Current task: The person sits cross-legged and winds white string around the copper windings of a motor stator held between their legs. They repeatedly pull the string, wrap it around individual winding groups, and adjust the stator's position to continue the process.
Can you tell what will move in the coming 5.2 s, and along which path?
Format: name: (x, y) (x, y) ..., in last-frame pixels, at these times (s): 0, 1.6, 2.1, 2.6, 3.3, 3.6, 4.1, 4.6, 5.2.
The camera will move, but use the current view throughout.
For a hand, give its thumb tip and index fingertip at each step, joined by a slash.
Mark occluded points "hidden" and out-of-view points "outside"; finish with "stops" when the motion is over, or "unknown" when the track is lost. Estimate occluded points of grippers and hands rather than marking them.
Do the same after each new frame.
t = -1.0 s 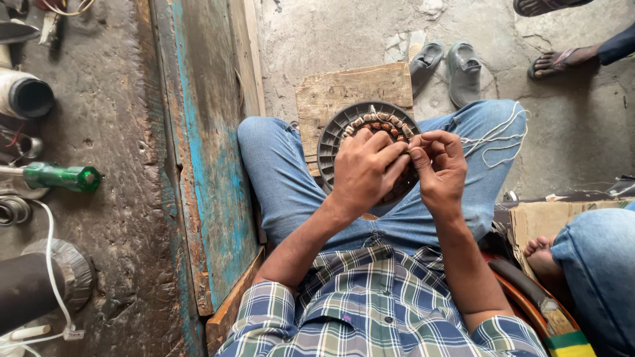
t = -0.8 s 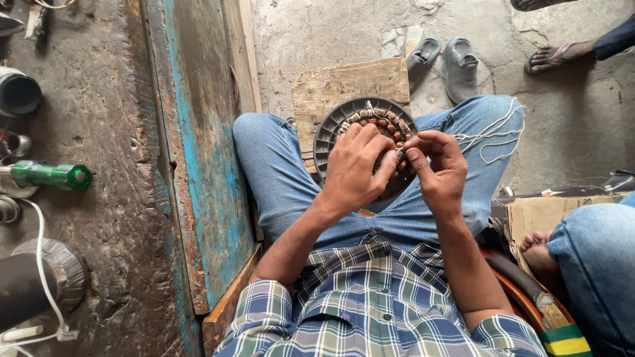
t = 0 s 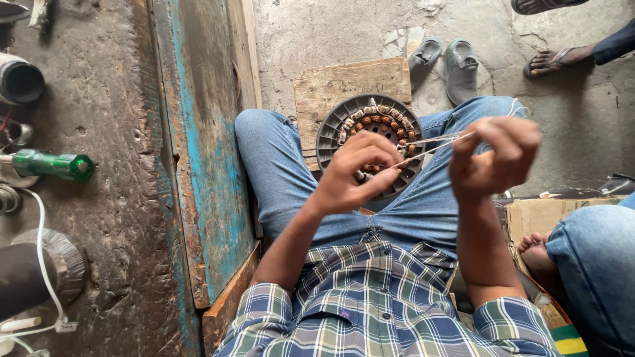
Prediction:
white string: (442, 142) (442, 142) (428, 149) (457, 137) (455, 141) (441, 137) (420, 145) (463, 145) (472, 137)
left hand: (391, 174)/(389, 172) (380, 187)/(375, 187) (387, 185)/(383, 184) (374, 176)/(372, 175) (380, 183)/(375, 183) (380, 190)/(377, 187) (388, 192)/(382, 190) (369, 180)/(365, 179) (382, 160)/(376, 154)
right hand: (477, 125)/(485, 125) (417, 181)/(415, 174) (416, 173)/(421, 136) (602, 71)/(610, 61) (559, 89)/(574, 78) (400, 199)/(399, 188) (420, 181)/(426, 144) (574, 90)/(609, 80) (517, 100)/(517, 95)

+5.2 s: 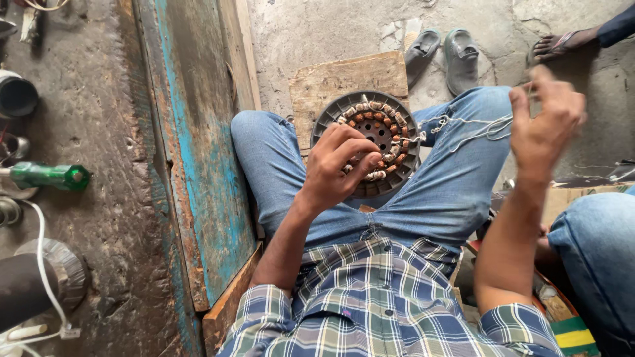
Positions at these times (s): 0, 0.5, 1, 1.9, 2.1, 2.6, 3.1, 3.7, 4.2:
white string: (471, 129) (478, 122) (484, 121) (468, 121) (465, 123) (418, 145) (453, 130) (443, 136) (458, 134)
left hand: (378, 156)/(373, 150) (386, 160)/(379, 153) (387, 158)/(379, 153) (397, 148)/(394, 136) (392, 154)/(385, 147) (381, 177)/(372, 173) (334, 160)/(332, 163) (377, 216)/(366, 206) (345, 200)/(339, 198)
right hand: (517, 89)/(516, 83) (399, 152)/(392, 134) (403, 141)/(404, 117) (403, 145)/(409, 118) (398, 154)/(402, 134) (416, 127)/(427, 126) (556, 111)/(581, 85) (419, 229)/(411, 206) (567, 87)/(599, 70)

